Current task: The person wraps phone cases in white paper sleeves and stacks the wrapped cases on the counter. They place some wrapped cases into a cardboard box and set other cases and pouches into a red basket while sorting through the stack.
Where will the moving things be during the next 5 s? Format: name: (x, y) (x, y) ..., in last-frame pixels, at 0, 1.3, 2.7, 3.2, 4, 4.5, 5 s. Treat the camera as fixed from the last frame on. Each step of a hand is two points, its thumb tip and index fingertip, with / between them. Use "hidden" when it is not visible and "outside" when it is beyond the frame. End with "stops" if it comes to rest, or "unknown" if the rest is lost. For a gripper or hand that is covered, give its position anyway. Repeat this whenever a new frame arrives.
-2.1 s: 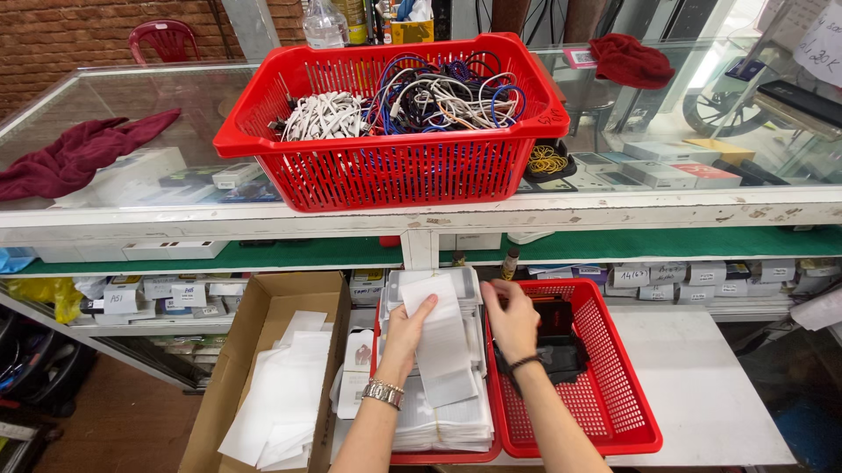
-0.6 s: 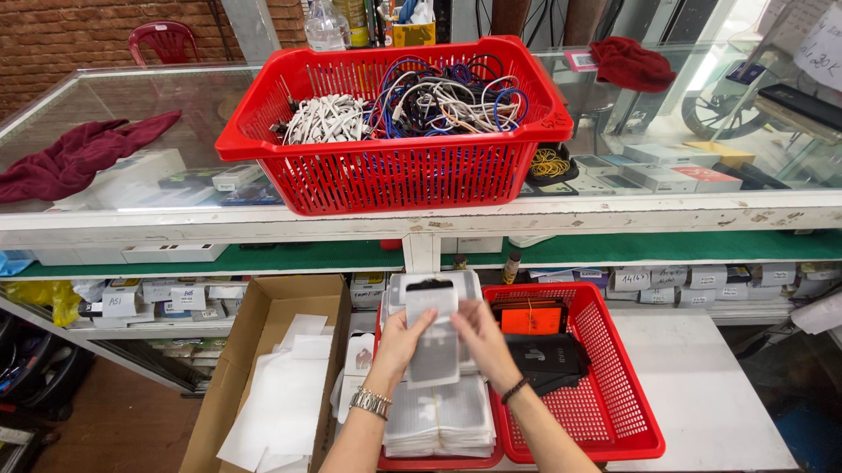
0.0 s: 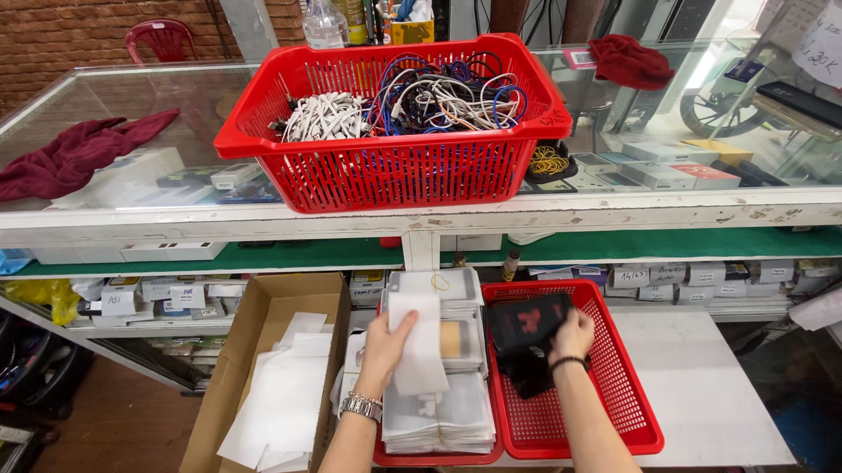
white paper sleeve: (417, 343) (287, 396) stops
stack of black screen protectors: (529, 369) (539, 350) (550, 347) (516, 336) (463, 335) (448, 320) (437, 306)
left hand: (415, 313)/(415, 313) (512, 326)/(514, 301) (512, 323)/(529, 333) (486, 314)/(507, 318) (456, 313)/(483, 330) (451, 311)/(456, 306) (435, 310)/(429, 285)
right hand: (577, 293)/(575, 293) (521, 355)/(524, 319) (521, 310)/(516, 284) (567, 351)/(551, 336) (573, 344)/(578, 325) (459, 302)/(460, 282) (454, 307)/(457, 282)

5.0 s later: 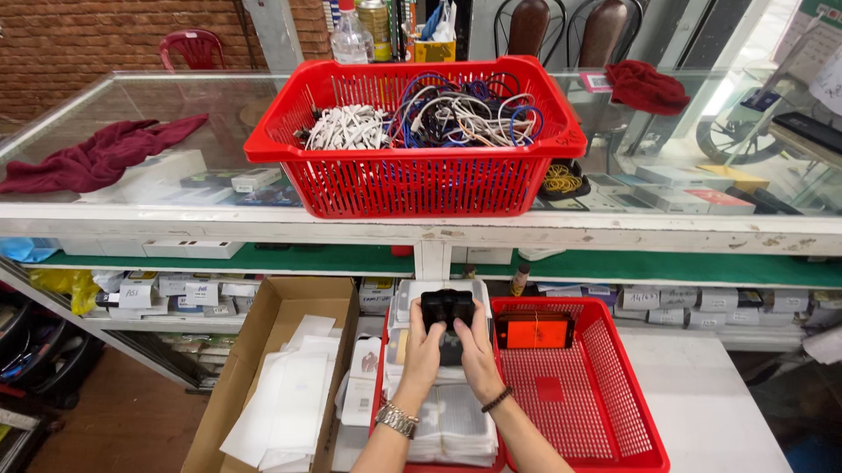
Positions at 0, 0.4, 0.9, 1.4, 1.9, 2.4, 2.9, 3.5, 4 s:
stack of black screen protectors: (447, 315) (437, 317) (428, 346) (442, 351) stops
left hand: (442, 323)/(437, 298) (434, 315)/(426, 306) (426, 340)/(439, 337) (428, 347)/(433, 337) (419, 335)/(433, 336) (424, 340)/(424, 330) (415, 330)/(429, 333) (406, 325)/(420, 324) (419, 327)/(421, 320)
right hand: (461, 322)/(465, 297) (443, 346)/(450, 325) (447, 340)/(467, 312) (472, 331)/(471, 332) (482, 330)/(477, 326) (474, 335)/(468, 329) (480, 330)/(474, 328) (477, 333)/(466, 329) (470, 335)/(459, 332)

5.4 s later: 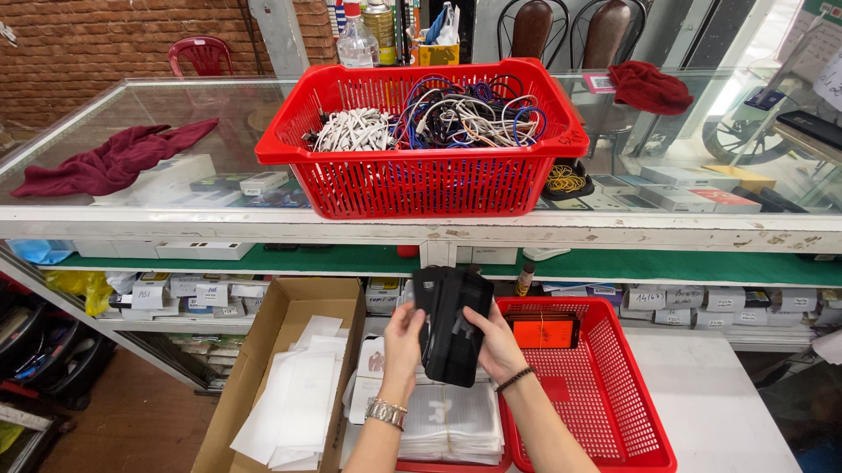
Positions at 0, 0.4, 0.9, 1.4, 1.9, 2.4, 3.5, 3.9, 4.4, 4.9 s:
stack of black screen protectors: (451, 325) (457, 338) (444, 301) (449, 322) (449, 324) (446, 312) (438, 310) (411, 323) (407, 336) (422, 333)
yellow rubber band: (454, 292) (454, 292) (454, 292) (454, 292) (454, 292) (454, 292) (454, 292) (454, 292) (431, 309) (444, 317)
left hand: (419, 313)/(420, 300) (426, 305)/(449, 313) (433, 300)/(414, 279) (441, 321)/(433, 294) (427, 296)/(441, 306) (453, 314)/(433, 301) (419, 312)/(422, 305) (407, 313)/(422, 313) (393, 326)/(424, 319) (400, 321)/(437, 314)
right hand: (469, 308)/(470, 292) (473, 318)/(465, 313) (448, 295)/(462, 258) (478, 316)/(466, 292) (453, 286)/(446, 270) (459, 337)/(462, 311) (427, 364)/(450, 319) (422, 333)/(438, 321) (431, 306)/(430, 309) (469, 304)/(461, 310)

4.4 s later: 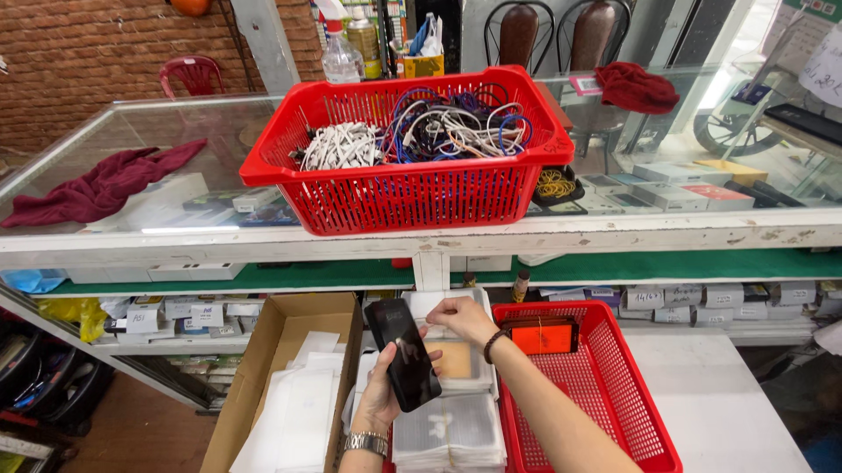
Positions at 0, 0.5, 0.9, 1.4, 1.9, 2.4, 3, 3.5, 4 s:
stack of black screen protectors: (403, 353) (418, 351) (443, 387) (458, 357) (560, 338) (543, 344) (538, 350) stops
bundle of sleeved screen protectors: (447, 426) (447, 426) (447, 426) (447, 426) (447, 426) (450, 424) (418, 373) (427, 347) (423, 351)
yellow rubber band: (429, 321) (442, 328) (461, 357) (467, 351) (549, 336) (538, 331) (547, 337) (557, 343) (557, 343)
yellow rubber band: (447, 434) (447, 434) (447, 434) (447, 434) (447, 434) hidden hidden (427, 339) (425, 356)
left hand: (391, 340)/(422, 331) (398, 335)/(436, 325) (439, 373)/(462, 374) (459, 357)/(467, 344) (481, 346)/(475, 323) (454, 467)/(446, 394) (415, 353)/(441, 353) (410, 320)/(432, 317) (415, 321)/(429, 329)
right hand: (429, 317)/(429, 320) (467, 313)/(460, 320) (460, 298)/(450, 312) (500, 326)/(483, 334) (572, 320)/(554, 328) (548, 315)/(550, 323) (525, 296)/(514, 288) (442, 349)/(452, 307) (423, 363)/(432, 355)

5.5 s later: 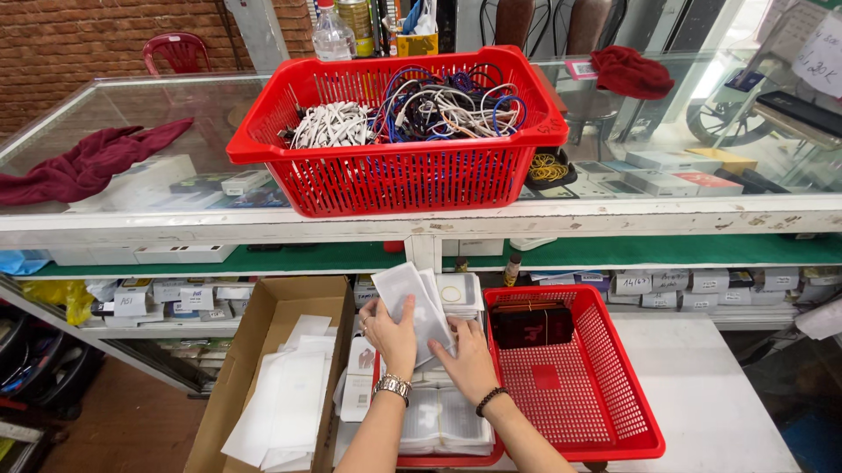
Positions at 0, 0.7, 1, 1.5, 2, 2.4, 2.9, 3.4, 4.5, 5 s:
bundle of sleeved screen protectors: (414, 313) (419, 321) (404, 299) (413, 309) (413, 309) (418, 337) (421, 311) (439, 358) (419, 355) (419, 355)
white paper sleeve: (409, 310) (416, 321) (435, 335) (459, 345) (421, 322) (385, 317) (371, 320) (359, 317) (303, 342) (288, 397)
black screen protector: hidden (414, 322) (437, 309) (512, 288) (534, 376) (544, 376) stops
white paper sleeve: hidden hidden hidden hidden hidden hidden hidden (441, 350) (441, 312) (440, 317)
black screen protector: hidden hidden hidden hidden hidden hidden hidden hidden (437, 313) (432, 290)
left hand: (411, 296)/(389, 294) (411, 290)/(416, 292) (439, 313)/(442, 313) (455, 338)/(442, 343) (409, 321)/(415, 307) (373, 319)/(392, 306) (363, 314)/(388, 297) (352, 320)/(364, 303) (334, 323)/(308, 313) (434, 305)/(440, 304)
right hand: (431, 344)/(450, 319) (435, 342)/(430, 339) (460, 308)/(457, 306) (557, 267)/(554, 267) (555, 334)/(596, 327) (410, 350)/(443, 307) (429, 329)/(441, 297) (447, 341)/(438, 329) (448, 308)/(452, 308) (451, 320)/(449, 315)

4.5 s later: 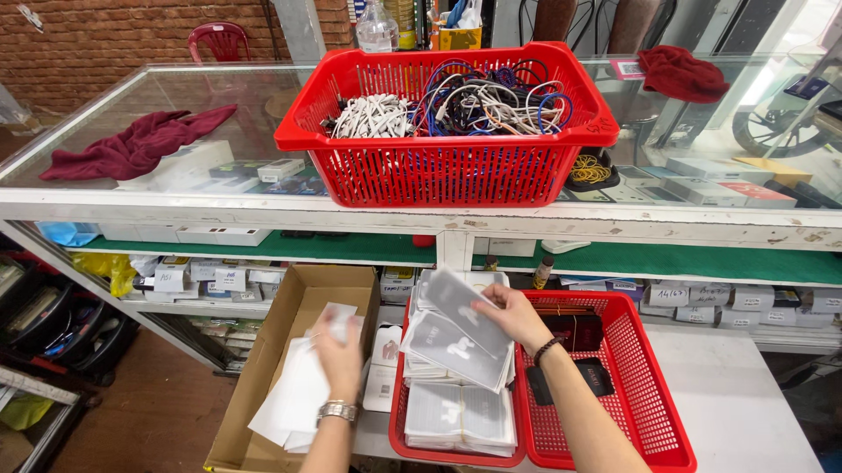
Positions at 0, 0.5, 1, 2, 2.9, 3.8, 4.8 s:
white paper sleeve: (329, 328) (312, 381) (312, 381) hidden hidden hidden hidden
white paper sleeve: (466, 310) (465, 315) (482, 359) (312, 379) (312, 379) hidden hidden
black screen protector: (466, 310) (462, 287) (584, 356) (574, 378) (574, 378) hidden hidden
white paper sleeve: hidden hidden hidden (459, 333) (464, 378) (313, 380) (313, 380)
black screen protector: hidden hidden hidden (463, 331) (567, 282) (586, 388) (586, 388)
white paper sleeve: hidden hidden hidden hidden hidden (453, 344) (486, 346)
black screen protector: hidden hidden hidden hidden hidden (453, 344) (485, 313)
left hand: (359, 312)/(334, 301) (459, 302)/(464, 301) (483, 338)/(482, 341) (369, 312)/(322, 296) (484, 351)/(487, 350) (374, 319)/(331, 289) (494, 330)/(489, 329)
right hand: (473, 307)/(476, 306) (475, 318)/(473, 313) (609, 340)/(609, 332) (467, 327)/(473, 313) (603, 268)/(606, 265) (462, 362)/(475, 324) (493, 295)/(492, 287)

